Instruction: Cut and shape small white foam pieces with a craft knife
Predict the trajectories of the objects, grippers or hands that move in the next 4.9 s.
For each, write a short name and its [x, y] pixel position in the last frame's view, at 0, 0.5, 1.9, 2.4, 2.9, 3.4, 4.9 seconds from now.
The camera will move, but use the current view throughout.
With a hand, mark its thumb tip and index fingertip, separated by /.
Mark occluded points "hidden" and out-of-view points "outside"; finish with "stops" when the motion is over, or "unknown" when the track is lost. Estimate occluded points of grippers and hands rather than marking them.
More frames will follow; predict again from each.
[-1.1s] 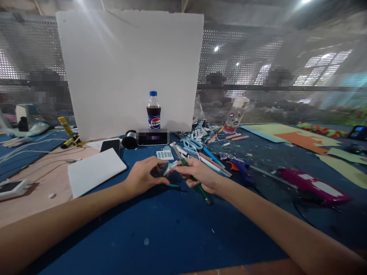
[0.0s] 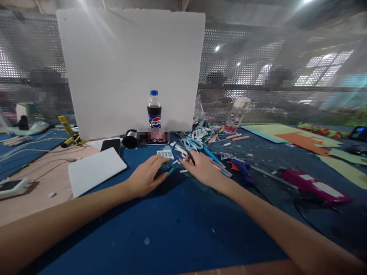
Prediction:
green craft knife: [190, 158] hidden [190, 195] [192, 192] [192, 192] [192, 191] [194, 187]
small white and teal foam piece: [168, 167] [166, 165] [167, 171] [171, 173] [165, 165] [165, 160] [166, 172]
left hand: [166, 172]/[172, 161] [165, 168]/[168, 164] [169, 174]/[170, 170] [169, 175]/[173, 163] [165, 167]/[168, 155] [161, 164]/[164, 145] [167, 176]/[171, 168]
right hand: [180, 161]/[187, 163] [174, 179]/[183, 166] [167, 161]/[173, 173] [169, 164]/[171, 169] [169, 164]/[169, 167] [170, 167]/[171, 168] [168, 173]/[174, 173]

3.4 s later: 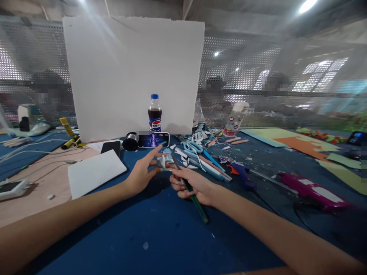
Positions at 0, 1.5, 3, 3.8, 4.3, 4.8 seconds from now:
green craft knife: [192, 195] [194, 191] [173, 172] [173, 173] [173, 176] [172, 177]
small white and teal foam piece: [165, 163] [166, 175] [164, 168] [164, 169] [165, 172] [166, 174]
left hand: [161, 167]/[164, 148] [167, 179]/[170, 171] [164, 172]/[161, 169] [164, 172]/[161, 170] [165, 177]/[161, 173] [166, 178]/[163, 175]
right hand: [170, 170]/[171, 171] [168, 176]/[174, 176] [176, 173]/[175, 176] [175, 174]/[175, 178] [174, 176]/[176, 181] [174, 178]/[174, 182]

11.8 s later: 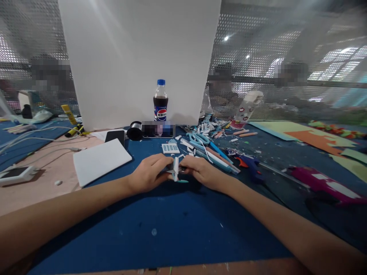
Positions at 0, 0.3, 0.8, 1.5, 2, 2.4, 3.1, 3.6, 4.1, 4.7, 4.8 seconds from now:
green craft knife: [183, 170] [183, 168] [195, 156] [192, 163] [189, 164] [192, 161] [191, 160] [190, 162] [187, 170] stops
small white and teal foam piece: [176, 169] [169, 164] [173, 160] [175, 165] [178, 169] [177, 165] [179, 160] [179, 159] [172, 161] stops
left hand: [175, 175]/[173, 164] [172, 169]/[169, 160] [171, 166]/[171, 161] [179, 172]/[169, 169] [177, 174]/[181, 161] [175, 171]/[178, 156] [172, 161]/[180, 156] [170, 162]/[182, 155] [171, 160]/[177, 149] [173, 163]/[171, 155] [174, 165]/[172, 156]
right hand: [184, 168]/[181, 173] [188, 165]/[186, 169] [183, 160]/[181, 162] [181, 168]/[176, 167] [183, 172]/[178, 170] [181, 169]/[179, 164] [184, 165]/[174, 155] [183, 168]/[174, 150] [176, 173]/[169, 164] stops

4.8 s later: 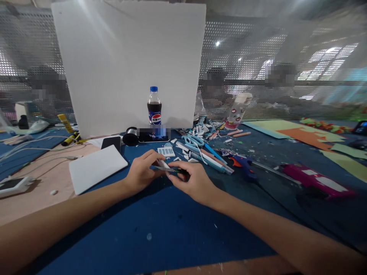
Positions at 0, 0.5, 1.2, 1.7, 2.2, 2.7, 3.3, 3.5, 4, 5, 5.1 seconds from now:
green craft knife: [179, 173] [180, 166] [180, 162] [183, 164] [179, 159] [174, 162] stops
small white and teal foam piece: [164, 166] [168, 166] [171, 162] stops
left hand: [168, 168]/[165, 160] [169, 168]/[171, 158] [165, 170]/[169, 166] [170, 171]/[170, 154] [167, 165]/[170, 159] [163, 163]/[171, 157] stops
right hand: [169, 176]/[165, 168] [180, 168]/[170, 161] [172, 160]/[177, 173] [175, 164]/[179, 169] [180, 155]/[183, 163] [179, 158]/[180, 172] stops

